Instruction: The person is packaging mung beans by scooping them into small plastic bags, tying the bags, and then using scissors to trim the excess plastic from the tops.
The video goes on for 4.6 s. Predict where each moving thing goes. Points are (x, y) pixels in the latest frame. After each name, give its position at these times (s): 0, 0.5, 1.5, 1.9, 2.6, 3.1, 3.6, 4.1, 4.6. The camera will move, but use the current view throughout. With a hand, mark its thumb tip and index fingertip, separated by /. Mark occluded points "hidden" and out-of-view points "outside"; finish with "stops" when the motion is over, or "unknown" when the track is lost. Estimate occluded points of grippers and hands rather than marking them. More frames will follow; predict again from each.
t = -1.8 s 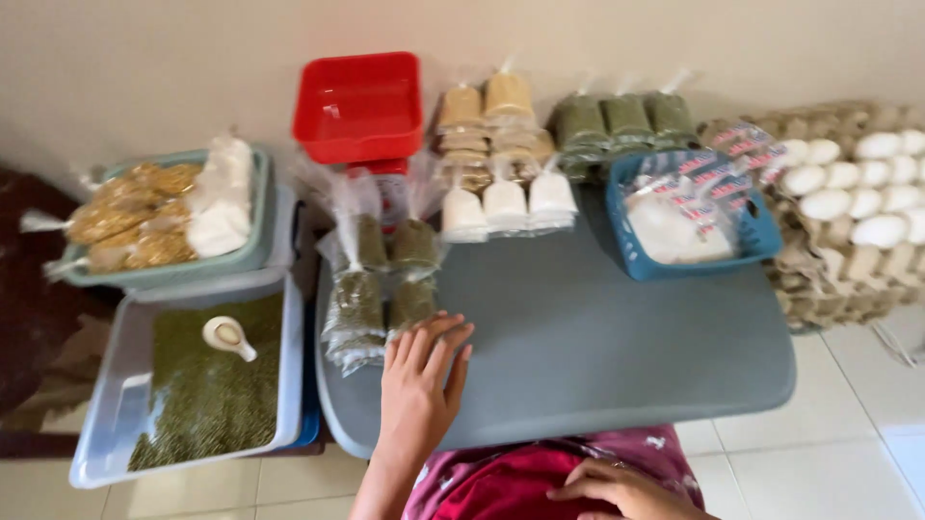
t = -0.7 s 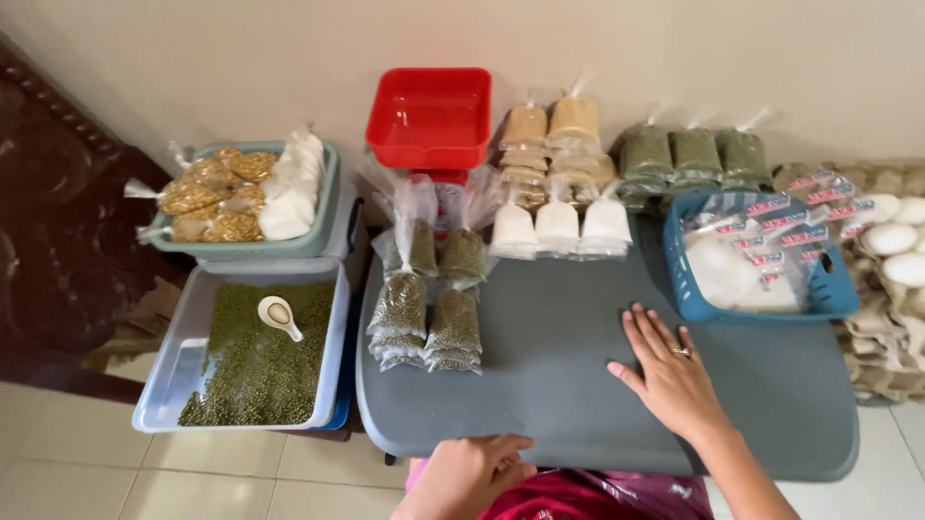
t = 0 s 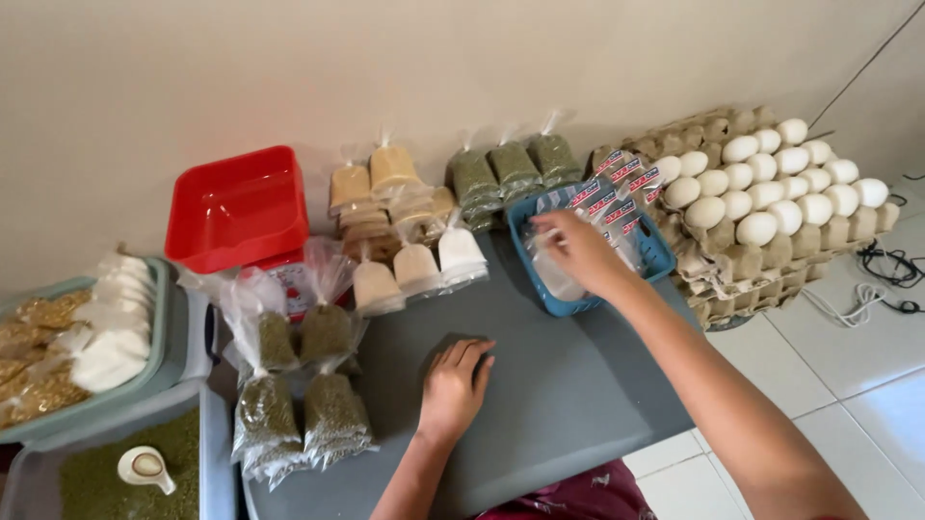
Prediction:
red-handled scissors: hidden hidden (547, 270) (520, 230) (498, 346) (501, 366) stops
small bag of mung beans: (334, 409) (334, 409) (334, 409) (334, 409) (334, 409) (330, 407) (365, 394) (446, 393) (457, 404)
left hand: (487, 359)/(491, 346) (486, 358)/(488, 348) (488, 362)/(489, 353) (490, 364)/(486, 354) (339, 373)/(304, 370) (359, 381)/(320, 373) (379, 398)/(353, 366) (477, 392)/(432, 359) (479, 374)/(470, 364)
right hand: (547, 245)/(533, 221) (545, 260)/(546, 264) (530, 251)/(550, 246) (535, 208)/(535, 208) (523, 340)/(529, 328) (487, 356)/(487, 342) (387, 402)/(372, 386) (432, 353)/(434, 358) (441, 309)/(442, 315)

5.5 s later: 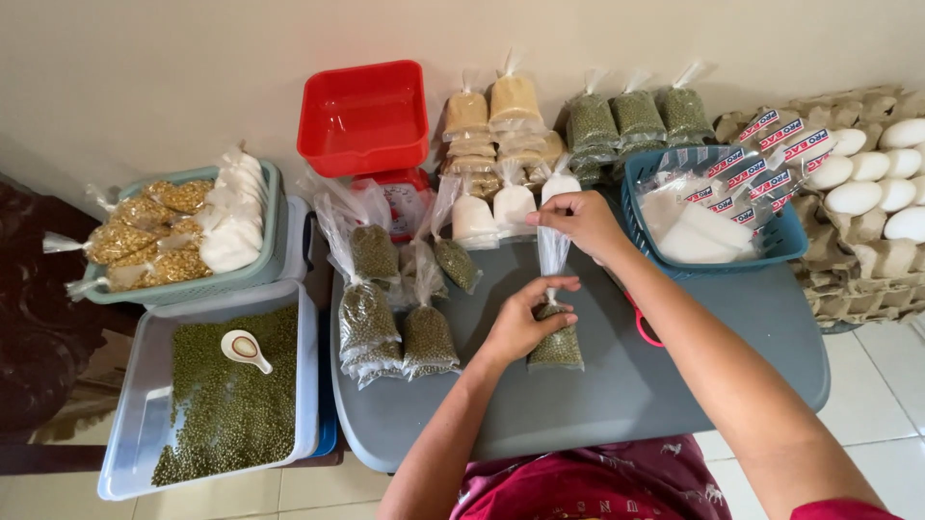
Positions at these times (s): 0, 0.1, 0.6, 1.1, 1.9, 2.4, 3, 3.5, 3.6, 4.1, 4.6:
red-handled scissors: (645, 321) (645, 321) (643, 308) (654, 309) (622, 297) (601, 289) (601, 291) (600, 294) (601, 295) (614, 304) (606, 277)
small bag of mung beans: (555, 338) (556, 337) (557, 335) (559, 341) (562, 347) (562, 350) (563, 354) stops
clear plastic offcut: hidden hidden hidden hidden hidden hidden hidden hidden hidden (541, 258) (521, 263)
left hand: (577, 320)/(576, 280) (577, 320)/(575, 281) (546, 293)/(566, 272) (556, 304)/(566, 272) (567, 316)/(570, 263) (567, 317)/(571, 265) (567, 321)/(573, 272) (569, 323)/(573, 271) (569, 325)/(575, 271) (564, 326)/(555, 256) (565, 326)/(550, 258)
right hand: (530, 218)/(536, 220) (535, 207)/(538, 214) (654, 322)/(665, 317) (661, 335)/(669, 324) (635, 307)/(647, 303) (610, 295)/(627, 292) (611, 297)/(627, 293) (612, 302)/(629, 300) (610, 302)/(628, 301) (625, 314)/(639, 316) (578, 301)/(591, 273)

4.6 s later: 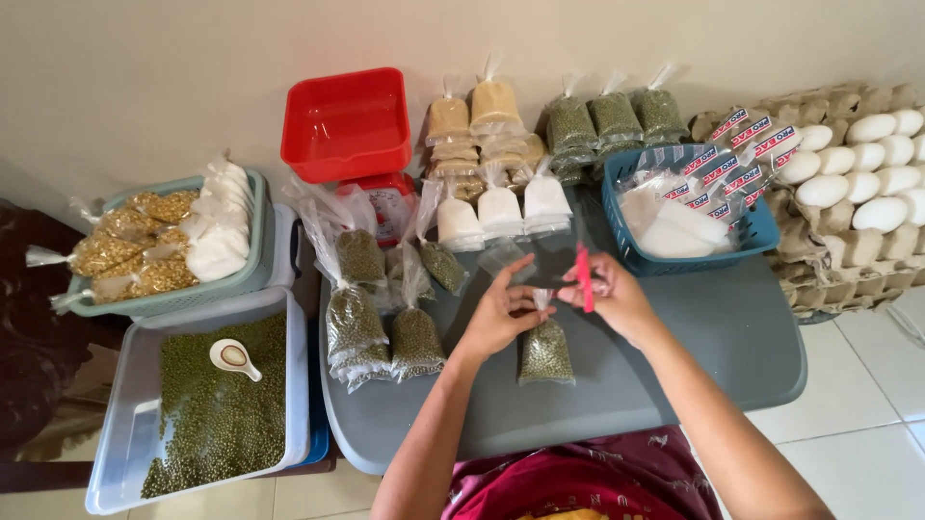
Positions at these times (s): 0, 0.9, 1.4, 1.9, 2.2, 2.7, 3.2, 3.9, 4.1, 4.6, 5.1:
red-handled scissors: (584, 270) (576, 248) (563, 264) (558, 265) (557, 261) (561, 258) (565, 256) (648, 65) (623, 67) (615, 71) (581, 81)
small bag of mung beans: (545, 354) (540, 282) (532, 274) (529, 279) (531, 282) (532, 281) (535, 282) (605, 104) (584, 105) stops
left hand: (548, 321)/(532, 255) (553, 274)/(534, 257) (518, 250)/(520, 250) (523, 255)/(516, 259) (527, 257)/(518, 260) (508, 258)/(523, 278) (504, 258)/(518, 263) (504, 253)/(535, 263) stops
right hand: (561, 297)/(573, 270) (541, 273)/(555, 255) (532, 284)/(550, 261) (532, 288)/(547, 268) (528, 282)/(545, 267) (533, 278)/(548, 267) (536, 275)/(551, 264) (607, 85)/(632, 86) (587, 89)/(609, 88) (582, 95)/(619, 84) (564, 108)/(598, 80)

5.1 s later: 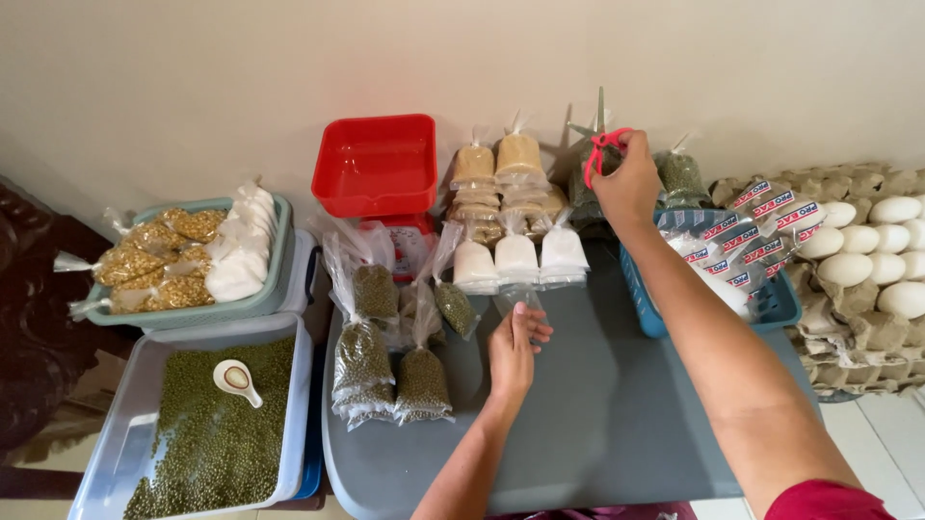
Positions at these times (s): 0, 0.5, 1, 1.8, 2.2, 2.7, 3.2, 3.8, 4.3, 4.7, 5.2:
red-handled scissors: (600, 142) (575, 155) (581, 153) (579, 270) (577, 310) (588, 305) (595, 315) (592, 323) (582, 332) (599, 270) (602, 228)
small bag of mung beans: (455, 308) (455, 308) (455, 308) (455, 308) (452, 303) (463, 299) (572, 348) (567, 349) (554, 357) (563, 372) (562, 372)
left hand: (516, 304)/(544, 319) (515, 303)/(542, 319) (513, 303)/(540, 319) (522, 310)/(503, 298) (446, 279)/(447, 287) (475, 289)/(473, 281) (561, 316)/(562, 302) (565, 324)/(574, 305) (558, 323)/(563, 301) (576, 338)/(584, 319) (572, 340)/(579, 318)
right hand: (581, 166)/(616, 142) (575, 174)/(591, 149) (582, 173)/(594, 149) (556, 282)/(574, 259) (555, 324)/(572, 305) (565, 315)/(576, 302) (567, 334)/(577, 314) (562, 338)/(576, 316) (556, 352)/(572, 327) (556, 286)/(572, 275) (575, 255)/(592, 240)

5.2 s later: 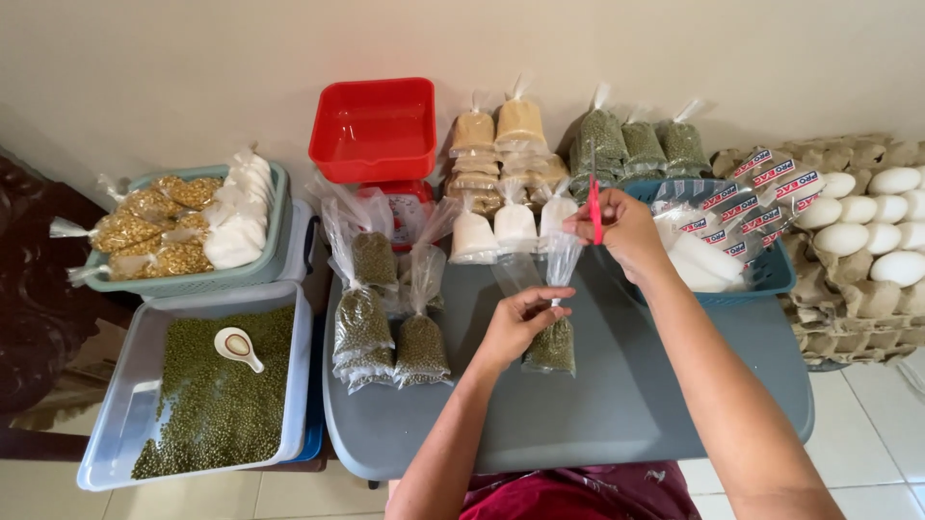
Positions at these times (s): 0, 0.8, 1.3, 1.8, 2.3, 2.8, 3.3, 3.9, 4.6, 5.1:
red-handled scissors: (594, 202) (600, 197) (635, 292) (603, 291) (598, 293) (599, 294) (600, 294) (596, 297) (588, 323) (613, 309)
small bag of mung beans: (549, 344) (549, 350) (550, 349) (552, 356) (553, 358) (553, 359) (554, 361) (554, 364) (555, 353) (571, 331)
clear plastic offcut: hidden hidden hidden hidden hidden hidden hidden hidden (537, 257) (525, 277)
left hand: (560, 313)/(568, 292) (561, 316)/(570, 293) (558, 313)/(563, 276) (565, 319)/(568, 278) (564, 324)/(568, 278) (564, 326)/(569, 280) (566, 326)/(570, 280) (566, 328)/(572, 281) (560, 314)/(553, 260) (521, 291)/(521, 270)
right hand: (566, 229)/(584, 213) (578, 216)/(591, 206) (640, 314)/(658, 308) (611, 310)/(628, 305) (605, 312)/(623, 306) (605, 313)/(627, 307) (606, 313)/(630, 307) (599, 314)/(625, 311) (565, 354)/(584, 323) (574, 331)/(597, 307)

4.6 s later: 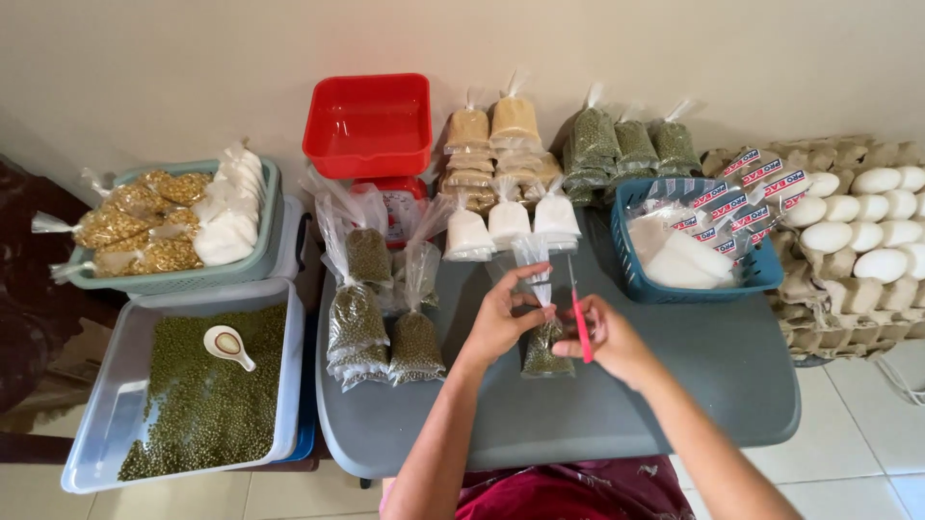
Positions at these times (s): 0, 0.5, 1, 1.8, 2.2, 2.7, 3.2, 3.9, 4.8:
red-handled scissors: (580, 318) (604, 305) (596, 297) (553, 284) (556, 280) (552, 283) (553, 287) stops
small bag of mung beans: (548, 348) (563, 326) (557, 318) (531, 299) (532, 298) (531, 299) (523, 291) (520, 296) (524, 300)
clear plastic offcut: (530, 253) (517, 273) (513, 264) (513, 264) (513, 264) (513, 264) hidden hidden hidden
left hand: (553, 309)/(546, 255) (514, 286)/(514, 265) (540, 292)/(534, 278) (528, 272)/(524, 291) (538, 275)/(526, 292) (533, 277)/(527, 287) (520, 269)/(518, 268) (518, 264)/(518, 278) (525, 269)/(524, 280)
right hand: (557, 349)/(576, 318) (566, 326)/(588, 303) (561, 319)/(581, 294) (528, 302)/(542, 289) (531, 294)/(542, 285) (529, 298)/(542, 287) (530, 302)/(539, 287) (522, 307)/(532, 292) (530, 300)/(540, 291)

